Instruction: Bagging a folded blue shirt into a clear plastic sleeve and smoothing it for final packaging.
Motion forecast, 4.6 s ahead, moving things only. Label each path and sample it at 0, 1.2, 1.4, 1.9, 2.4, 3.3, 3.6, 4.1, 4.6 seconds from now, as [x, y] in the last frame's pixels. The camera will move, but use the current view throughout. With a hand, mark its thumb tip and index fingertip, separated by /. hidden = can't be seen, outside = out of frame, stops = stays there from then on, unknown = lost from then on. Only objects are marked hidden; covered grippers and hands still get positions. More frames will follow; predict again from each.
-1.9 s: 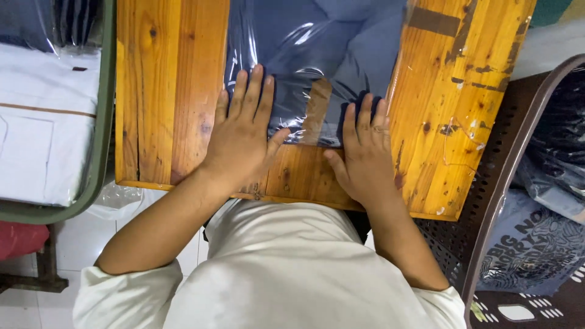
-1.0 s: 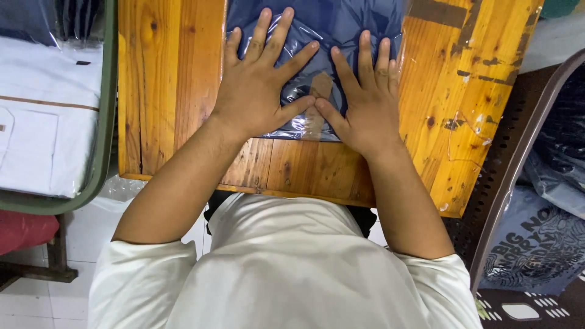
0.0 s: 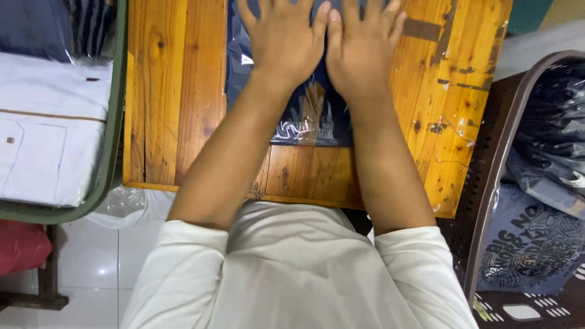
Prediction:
left hand: [324, 5]/outside [314, 2]/outside [313, 4]/outside [319, 7]/outside outside outside [313, 35]/outside [306, 43]/[297, 5] outside
right hand: [336, 14]/outside [328, 9]/outside [327, 10]/outside [326, 10]/outside [315, 12]/outside [346, 9]/outside [299, 68]/[326, 18] [296, 67]/[322, 20] [345, 2]/outside

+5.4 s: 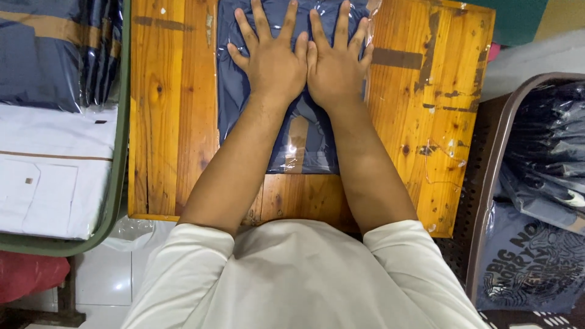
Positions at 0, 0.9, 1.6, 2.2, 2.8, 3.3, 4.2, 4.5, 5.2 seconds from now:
folded navy shirt in clear plastic sleeve: [293, 82] [297, 91] [253, 91] [261, 100] [262, 102] [270, 107] outside outside outside
left hand: [302, 33]/outside [337, 90]/[306, 66] [235, 75]/[254, 66] [209, 115]/[221, 95] [210, 139]/[202, 143] [206, 136]/[199, 120] outside outside [34, 70]/outside
right hand: [311, 42]/[314, 11] [331, 72]/[338, 70] [339, 71]/[350, 57] [329, 94]/[333, 74] [337, 98]/[342, 91] [336, 90]/[340, 83] outside outside outside

